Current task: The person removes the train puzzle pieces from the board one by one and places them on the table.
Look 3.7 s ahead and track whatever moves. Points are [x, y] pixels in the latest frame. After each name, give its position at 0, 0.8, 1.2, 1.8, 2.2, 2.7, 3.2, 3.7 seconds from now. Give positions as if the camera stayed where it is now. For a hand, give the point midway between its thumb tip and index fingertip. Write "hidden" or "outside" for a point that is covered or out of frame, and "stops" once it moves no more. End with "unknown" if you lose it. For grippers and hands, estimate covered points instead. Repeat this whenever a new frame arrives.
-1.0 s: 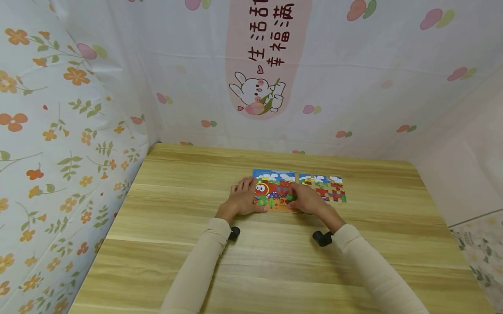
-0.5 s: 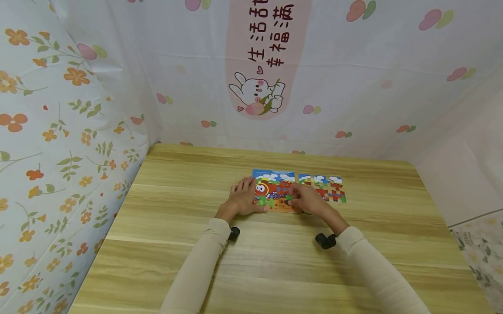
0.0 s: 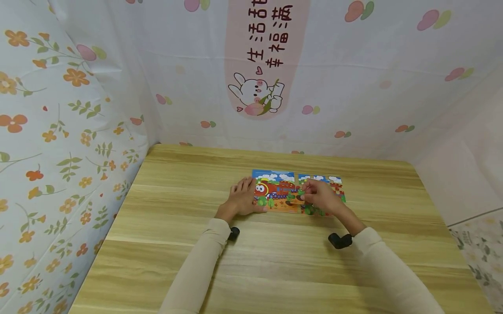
orange corner jigsaw piece with cactus: [296, 200] [331, 201] [342, 208] stops
right hand: [305, 195] [338, 200] [349, 205] [352, 209] stops

